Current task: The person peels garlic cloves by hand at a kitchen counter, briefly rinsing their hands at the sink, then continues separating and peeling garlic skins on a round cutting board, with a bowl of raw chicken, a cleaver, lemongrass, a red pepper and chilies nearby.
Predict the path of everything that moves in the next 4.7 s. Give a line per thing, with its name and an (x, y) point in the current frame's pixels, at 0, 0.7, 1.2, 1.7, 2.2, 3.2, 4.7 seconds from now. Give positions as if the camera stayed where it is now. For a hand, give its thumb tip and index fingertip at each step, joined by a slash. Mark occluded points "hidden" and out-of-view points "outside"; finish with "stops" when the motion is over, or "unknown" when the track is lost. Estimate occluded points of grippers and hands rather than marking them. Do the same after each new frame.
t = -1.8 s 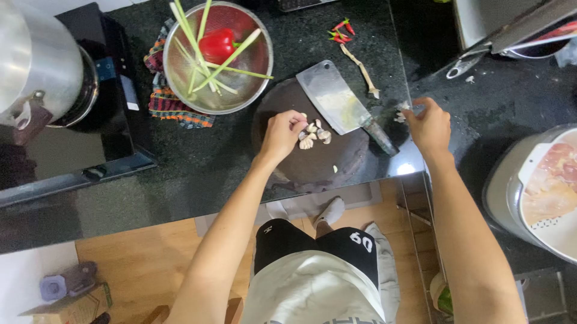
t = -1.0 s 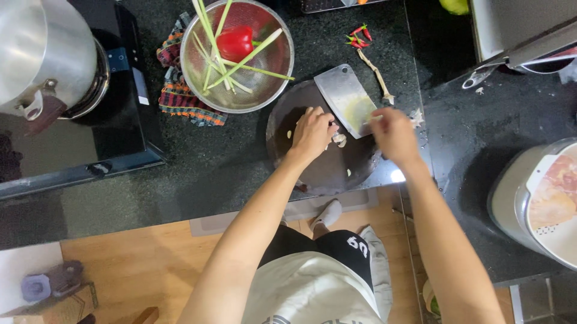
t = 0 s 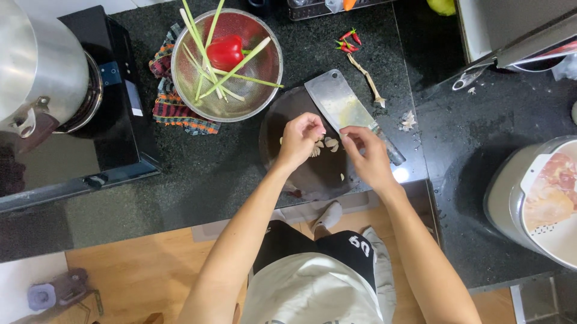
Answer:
steel cleaver: (343, 106) (343, 106) (343, 106) (349, 112) (374, 103) (352, 118) (338, 103)
small garlic clove: (322, 135) (333, 144) (320, 136) (304, 142) (325, 129) (342, 122) (327, 135)
left hand: (322, 129)/(321, 128) (330, 143)/(330, 143) (318, 130)/(321, 131) (299, 144)/(300, 140) (325, 128)/(328, 127) (331, 133)/(337, 123) (311, 134)/(321, 132)
right hand: (344, 139)/(343, 132) (337, 139)/(337, 140) (350, 131)/(351, 125) (373, 151)/(385, 155) (381, 156)/(375, 156) (358, 158)/(363, 157) (350, 142)/(369, 135)

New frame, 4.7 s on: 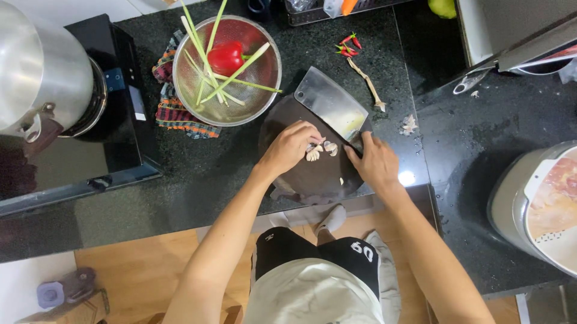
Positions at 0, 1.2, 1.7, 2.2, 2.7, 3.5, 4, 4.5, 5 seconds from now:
steel cleaver: (335, 108) (316, 105) stops
small garlic clove: (322, 140) (425, 130) (443, 125) (457, 123) (452, 125) (424, 121) (460, 117) (422, 98) (389, 114)
left hand: (307, 139)/(316, 137) (418, 135)/(427, 129) (434, 117)/(438, 115) (455, 128)/(457, 122) (445, 122)/(446, 121) (420, 112)/(421, 114) (456, 114)/(458, 112) (417, 97)/(421, 98) (387, 112)/(389, 114)
right hand: (347, 147)/(366, 139) (426, 131)/(417, 132) (455, 131)/(447, 132) (466, 130)/(450, 120) (464, 130)/(451, 122) (435, 130)/(425, 121) (461, 124)/(454, 121) (454, 113)/(445, 112) (409, 135)/(412, 120)

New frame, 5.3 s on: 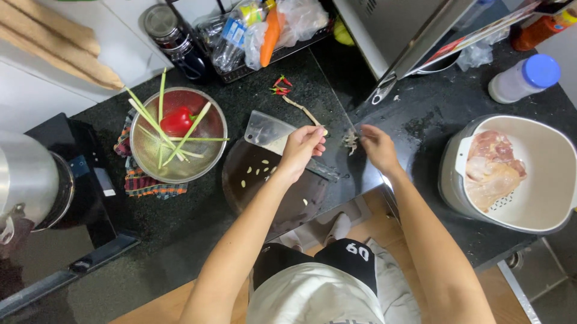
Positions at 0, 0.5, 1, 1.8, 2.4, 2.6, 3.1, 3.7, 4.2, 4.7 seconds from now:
pile of garlic skins: (350, 140) (352, 142) (358, 157) (576, 254) outside outside hidden hidden hidden hidden
small garlic clove: (325, 132) (317, 140) (334, 147) (529, 224) outside outside outside outside stops
left hand: (321, 131)/(326, 133) (314, 140)/(319, 141) (331, 146)/(335, 148) (533, 223)/(526, 224) outside outside outside outside stops
right hand: (361, 142)/(362, 125) (353, 145)/(350, 138) (358, 165)/(354, 156) (567, 253)/(565, 245) outside outside outside outside outside outside

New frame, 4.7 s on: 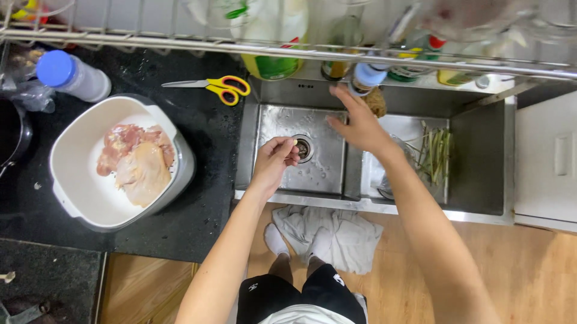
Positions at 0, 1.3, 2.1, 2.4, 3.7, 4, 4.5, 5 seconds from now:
small garlic clove: (295, 142) outside outside outside hidden hidden hidden hidden
left hand: (289, 142)/(295, 143) outside outside outside outside outside outside outside
right hand: (335, 121)/(335, 83) outside/(147, 319) outside outside outside outside outside outside

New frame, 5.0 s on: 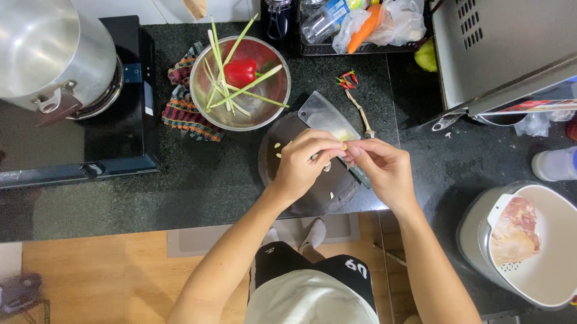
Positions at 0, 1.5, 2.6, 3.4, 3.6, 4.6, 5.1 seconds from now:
plump garlic clove: (344, 146) (342, 138) (341, 133) (347, 135) (349, 137) (339, 129) (344, 130)
left hand: (339, 152)/(339, 144) (338, 142)/(337, 138) (328, 133)/(334, 120) (337, 138)/(342, 131) (338, 140)/(343, 132) (327, 125)/(337, 126) (333, 131)/(338, 127)
right hand: (353, 151)/(346, 145) (348, 147)/(343, 143) (349, 143)/(346, 136) (355, 143)/(348, 140) (354, 144)/(348, 141) (353, 141)/(349, 142) (350, 140)/(347, 134)

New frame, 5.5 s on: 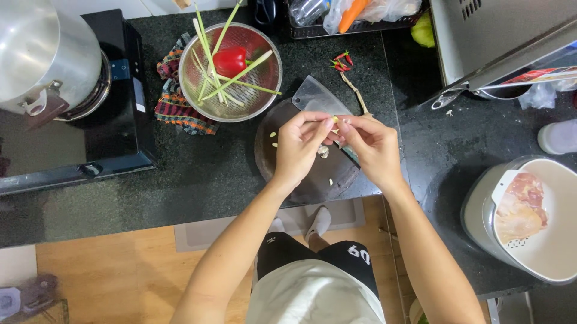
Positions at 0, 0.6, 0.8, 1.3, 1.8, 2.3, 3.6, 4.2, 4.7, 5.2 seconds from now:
plump garlic clove: (335, 120) (366, 129) (399, 136) (406, 137) (339, 131) (350, 133) hidden hidden hidden hidden
unpeeled garlic clove: hidden (321, 149) (321, 149) (321, 149) hidden hidden (331, 147) (329, 142) (328, 137) (330, 131)
piece of garlic skin: hidden hidden hidden (445, 145) (410, 139) (387, 143) stops
left hand: (328, 122)/(331, 118) (364, 129)/(367, 124) (395, 138)/(400, 129) (403, 136)/(409, 132) (340, 129)/(340, 127) (353, 133)/(351, 129) (331, 151)/(333, 146) (323, 138)/(329, 138) (330, 143)/(333, 139) (327, 131)/(328, 130)
right hand: (344, 126)/(338, 120) (374, 134)/(367, 131) (406, 138)/(397, 136) (426, 150)/(419, 147) (400, 140)/(404, 136) (391, 134)/(395, 131) (331, 153)/(333, 150) (336, 143)/(335, 137) (339, 139)/(334, 134) (338, 138)/(330, 134)

